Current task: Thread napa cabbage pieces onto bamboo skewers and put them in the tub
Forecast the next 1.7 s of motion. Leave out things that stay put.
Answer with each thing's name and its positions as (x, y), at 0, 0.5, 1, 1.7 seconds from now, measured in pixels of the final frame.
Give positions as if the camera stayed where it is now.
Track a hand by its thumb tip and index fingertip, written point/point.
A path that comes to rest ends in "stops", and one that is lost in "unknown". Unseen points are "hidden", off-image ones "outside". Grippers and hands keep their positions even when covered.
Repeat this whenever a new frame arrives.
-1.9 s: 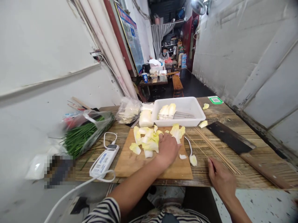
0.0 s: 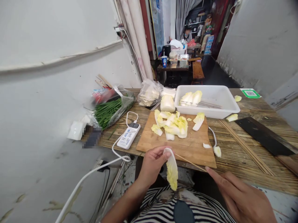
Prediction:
bamboo skewer: (193, 164) (193, 163) (194, 160) (212, 153)
long narrow cabbage leaf: (172, 168) (170, 167) (168, 163) (152, 135)
left hand: (171, 152)/(171, 149) (172, 153)/(173, 152) (170, 150)/(171, 148) (167, 145)/(171, 143)
right hand: (223, 186)/(207, 168) (224, 184)/(206, 167) (225, 182)/(210, 166) (228, 171)/(220, 158)

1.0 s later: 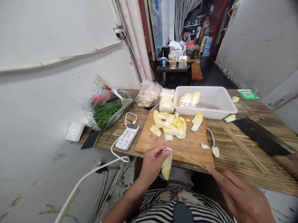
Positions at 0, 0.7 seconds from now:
bamboo skewer: (192, 160) (210, 153)
long narrow cabbage leaf: (167, 164) (151, 136)
right hand: (223, 182)/(208, 166) (226, 171)/(218, 159)

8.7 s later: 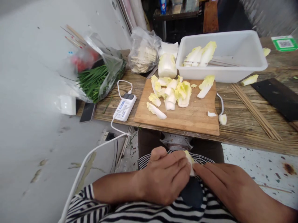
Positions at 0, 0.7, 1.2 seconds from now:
long narrow cabbage leaf: (156, 111) (156, 111) (163, 115)
broad yellow cabbage leaf: (189, 161) (204, 151) (210, 147)
left hand: (186, 174)/(190, 166) (176, 148)/(183, 141) (162, 115)/(168, 111)
right hand: (211, 178)/(195, 173) (222, 169)/(212, 155) (227, 162)/(221, 145)

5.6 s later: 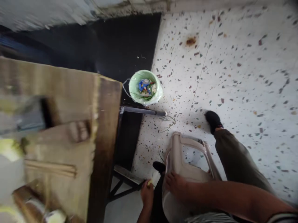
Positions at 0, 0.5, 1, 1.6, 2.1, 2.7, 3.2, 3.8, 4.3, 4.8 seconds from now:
long narrow cabbage leaf: (154, 180) outside outside outside outside outside outside outside outside outside
plastic stool: (187, 167) (154, 185) hidden hidden hidden hidden hidden hidden hidden hidden
left hand: (151, 182)/(152, 179) outside outside outside outside outside outside outside outside outside
right hand: (165, 196)/(162, 187) (161, 211)/(158, 204) outside outside outside unknown

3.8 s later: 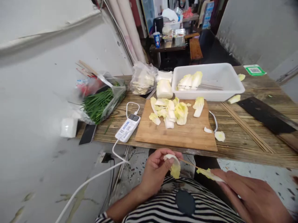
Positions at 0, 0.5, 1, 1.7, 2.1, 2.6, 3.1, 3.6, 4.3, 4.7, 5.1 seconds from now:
bamboo skewer: (192, 165) (201, 177) (205, 179) (205, 179) (206, 179) (206, 179) (208, 181) (208, 181) (209, 183) (210, 185) (210, 188)
long narrow cabbage leaf: (174, 165) (181, 166) (186, 170) (186, 169) (187, 169) (187, 169) (188, 171) (188, 172) (190, 175) (192, 178) (194, 181)
broad yellow cabbage leaf: (210, 175) (219, 181) (220, 182) (221, 182) (221, 182) (222, 182) (222, 184) (223, 185) (225, 186) (225, 188) (225, 190)
left hand: (173, 158)/(174, 156) (175, 169)/(183, 165) (179, 173)/(189, 166) (180, 172)/(191, 166) (180, 172)/(190, 164) (180, 172)/(190, 166) (181, 172)/(191, 167) (180, 173)/(191, 167) (182, 179)/(193, 173) (186, 181)/(195, 175) (189, 181)/(199, 178)
right hand: (225, 182)/(211, 172) (235, 194)/(221, 176) (240, 199)/(222, 179) (241, 199)/(224, 180) (239, 196)/(223, 178) (239, 197)/(223, 179) (242, 201)/(224, 180) (242, 202)/(225, 181) (248, 205)/(227, 184) (247, 205)/(227, 184) (248, 208)/(226, 187)

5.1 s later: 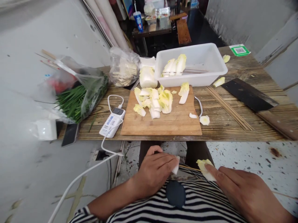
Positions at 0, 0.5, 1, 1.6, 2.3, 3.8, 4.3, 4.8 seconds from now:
bamboo skewer: (193, 169) (192, 170) (191, 174) (190, 182) hidden (216, 185) hidden hidden
long narrow cabbage leaf: (176, 165) (177, 166) (176, 168) (180, 178) (183, 172) (177, 141) (224, 129) (224, 135)
broad yellow cabbage leaf: (206, 169) (204, 169) (204, 172) (200, 180) (189, 166) (190, 144) (233, 127) (232, 135)
left hand: (172, 166)/(180, 162) (172, 168)/(181, 162) (172, 175)/(179, 166) (174, 191)/(182, 175) (177, 175)/(186, 165) (178, 141)/(182, 133) (190, 104)/(189, 101) (184, 99)/(183, 100)
right hand: (224, 181)/(206, 166) (222, 182)/(204, 167) (221, 186)/(204, 171) (216, 194)/(199, 179) (197, 177)/(186, 166) (196, 142)/(194, 149) (237, 140)/(242, 131) (237, 146)/(240, 135)

